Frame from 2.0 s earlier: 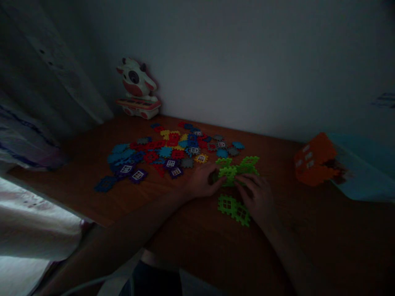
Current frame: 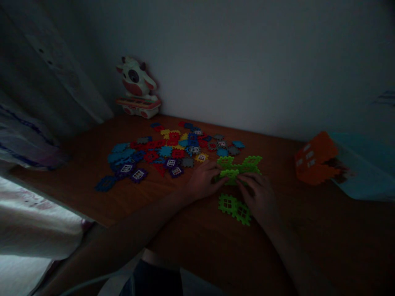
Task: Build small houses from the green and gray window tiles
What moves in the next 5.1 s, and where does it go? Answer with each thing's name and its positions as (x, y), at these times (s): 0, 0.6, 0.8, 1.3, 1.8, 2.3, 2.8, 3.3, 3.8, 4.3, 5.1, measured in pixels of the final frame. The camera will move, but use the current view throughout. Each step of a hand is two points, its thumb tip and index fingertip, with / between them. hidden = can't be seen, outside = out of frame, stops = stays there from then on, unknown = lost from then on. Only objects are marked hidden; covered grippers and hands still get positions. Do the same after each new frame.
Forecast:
green tile house structure: (239, 170) (238, 170) (238, 169) (240, 171) (240, 170) (240, 170) (240, 170) (238, 171) (239, 169) (236, 170) (230, 177)
green window tile: (227, 204) (227, 204) (227, 204) (228, 199) (236, 184) (231, 185) (234, 185) (200, 148) (209, 152) (204, 150) (204, 156)
green window tile: (252, 161) (252, 161) (252, 161) (252, 161) (252, 161) (252, 161) (252, 161) (250, 159) (251, 157) (247, 156) (242, 163)
left hand: (228, 180)/(223, 179) (225, 179)/(225, 176) (226, 180)/(225, 177) (227, 182)/(229, 173) (225, 184)/(229, 173) (229, 191)/(228, 181) (225, 184)/(226, 179) (200, 148)/(201, 155) (205, 150)/(205, 160) (207, 152)/(206, 154) (207, 155)/(206, 150)
right hand: (239, 181)/(235, 177) (229, 194)/(230, 186) (222, 211)/(225, 195) (223, 204)/(226, 191) (235, 191)/(236, 182) (235, 195)/(238, 184) (233, 190)/(242, 175) (238, 182)/(239, 174) (233, 186)/(240, 170) (228, 189)/(239, 172) (247, 177)/(252, 168)

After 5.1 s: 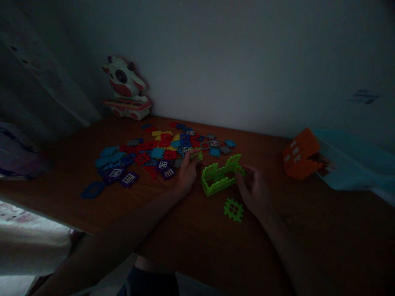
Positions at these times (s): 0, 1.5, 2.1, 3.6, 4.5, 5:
green tile house structure: (222, 176) (221, 185) (221, 186) (228, 188) stops
green window tile: (196, 156) (205, 157) (208, 158) (214, 165) stops
green window tile: (233, 161) (225, 170) (242, 176) (256, 167) (254, 167) (246, 176)
left hand: (199, 155)/(198, 151) (204, 167)/(212, 162) (201, 155)/(213, 162) (219, 178)/(218, 175) stops
right hand: (238, 175)/(243, 166) (244, 183)/(234, 170) (244, 180)/(245, 178) (250, 170)/(259, 164) (252, 169)/(256, 164) (241, 175)/(246, 164)

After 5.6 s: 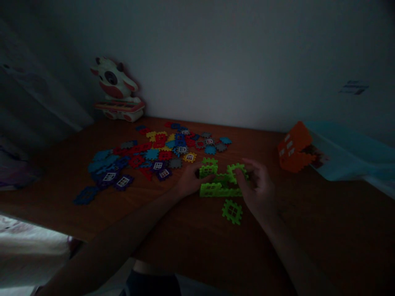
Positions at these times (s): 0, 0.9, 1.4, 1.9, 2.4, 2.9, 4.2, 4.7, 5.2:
green tile house structure: (222, 185) (220, 184) (217, 184) (217, 183) (217, 183) (217, 183) (216, 183) stops
green window tile: (238, 172) (234, 177) (232, 178) (232, 177) (225, 174) (224, 174) (223, 172) stops
right hand: (238, 170)/(241, 161) (228, 172)/(221, 169) (226, 174)/(220, 175) (226, 173)/(220, 175) (228, 176)/(217, 169) (227, 176)/(217, 167) (224, 176)/(215, 167) (224, 176)/(215, 165) (223, 177)/(213, 168)

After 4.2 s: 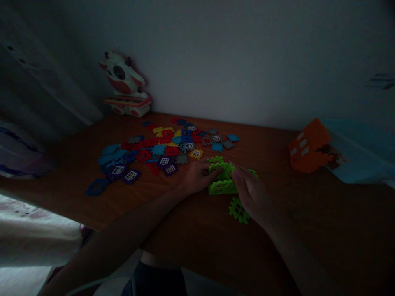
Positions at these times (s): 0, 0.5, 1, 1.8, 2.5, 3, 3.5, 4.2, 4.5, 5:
green tile house structure: (225, 180) (224, 179) (222, 179) (223, 180) (231, 180) (231, 180) (234, 177) (228, 172) (230, 173) (228, 170)
green window tile: (215, 160) (216, 159) (217, 159) (197, 143) (213, 173) (273, 171) (261, 171) (263, 175) stops
left hand: (221, 170)/(221, 175) (221, 169)/(220, 175) (222, 170)/(222, 175) (202, 154)/(209, 149) (212, 187)/(218, 183) (227, 201)/(225, 186) (220, 184)/(218, 178) (224, 179)/(223, 178) (226, 182)/(226, 182) (223, 178)/(224, 177)
right hand: (233, 174)/(223, 164) (233, 174)/(223, 162) (231, 174)/(221, 165) (239, 184)/(230, 183) (236, 187)/(237, 178) (271, 174)/(264, 164) (265, 168)/(262, 169) (238, 177)/(234, 175) (238, 178)/(235, 176) (232, 179)/(230, 176)

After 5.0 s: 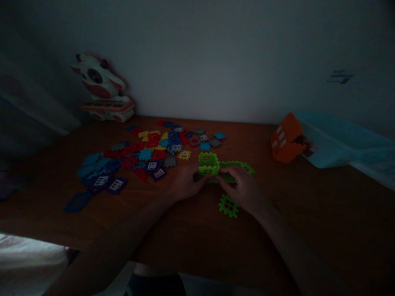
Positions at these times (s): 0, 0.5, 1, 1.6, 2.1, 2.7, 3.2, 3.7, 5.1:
green tile house structure: (215, 169) (213, 167) (212, 166) (212, 167) (214, 171) (214, 166) (213, 170) (213, 170) (207, 165)
green window tile: (217, 164) (215, 162) (214, 162) (214, 162) (214, 164) (216, 161) (213, 167) (213, 168) (208, 160)
left hand: (211, 176)/(212, 175) (210, 175)/(209, 176) (209, 175)/(208, 173) (209, 171)/(210, 170) (196, 166)/(201, 165) (208, 175)/(209, 163) (208, 187)/(208, 168) (208, 187)/(211, 169) (207, 174)/(200, 161)
right hand: (220, 177)/(218, 173) (219, 179)/(210, 171) (218, 179)/(212, 166) (217, 179)/(211, 162) (214, 183)/(220, 161) (212, 185)/(220, 161) (218, 187)/(217, 165) (218, 186)/(218, 166) (233, 166)/(235, 161)

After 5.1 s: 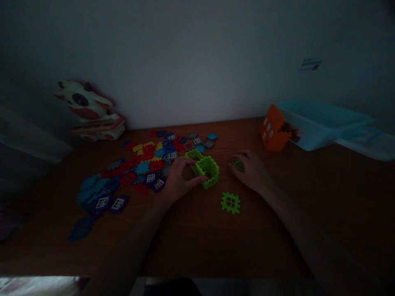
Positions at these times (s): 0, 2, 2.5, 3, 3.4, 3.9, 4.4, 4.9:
green tile house structure: (203, 168) (195, 158) (209, 168) (204, 169) (201, 167) (201, 164) (205, 161) (197, 159)
green window tile: (238, 164) (223, 167) (230, 163) (229, 159) (234, 159) (225, 174) (231, 169) (225, 179)
left hand: (204, 177)/(196, 165) (200, 168)/(189, 155) (206, 173)/(203, 168) (202, 168)/(198, 161) (196, 163)/(194, 159) (199, 166)/(194, 162) (207, 172)/(196, 171) (198, 167)/(203, 162)
right hand: (228, 164)/(230, 159) (222, 164)/(223, 163) (225, 159)/(229, 161) (226, 161)/(230, 160) (230, 156)/(233, 156) (221, 164)/(222, 166) (216, 169)/(224, 169) (209, 184)/(219, 179)

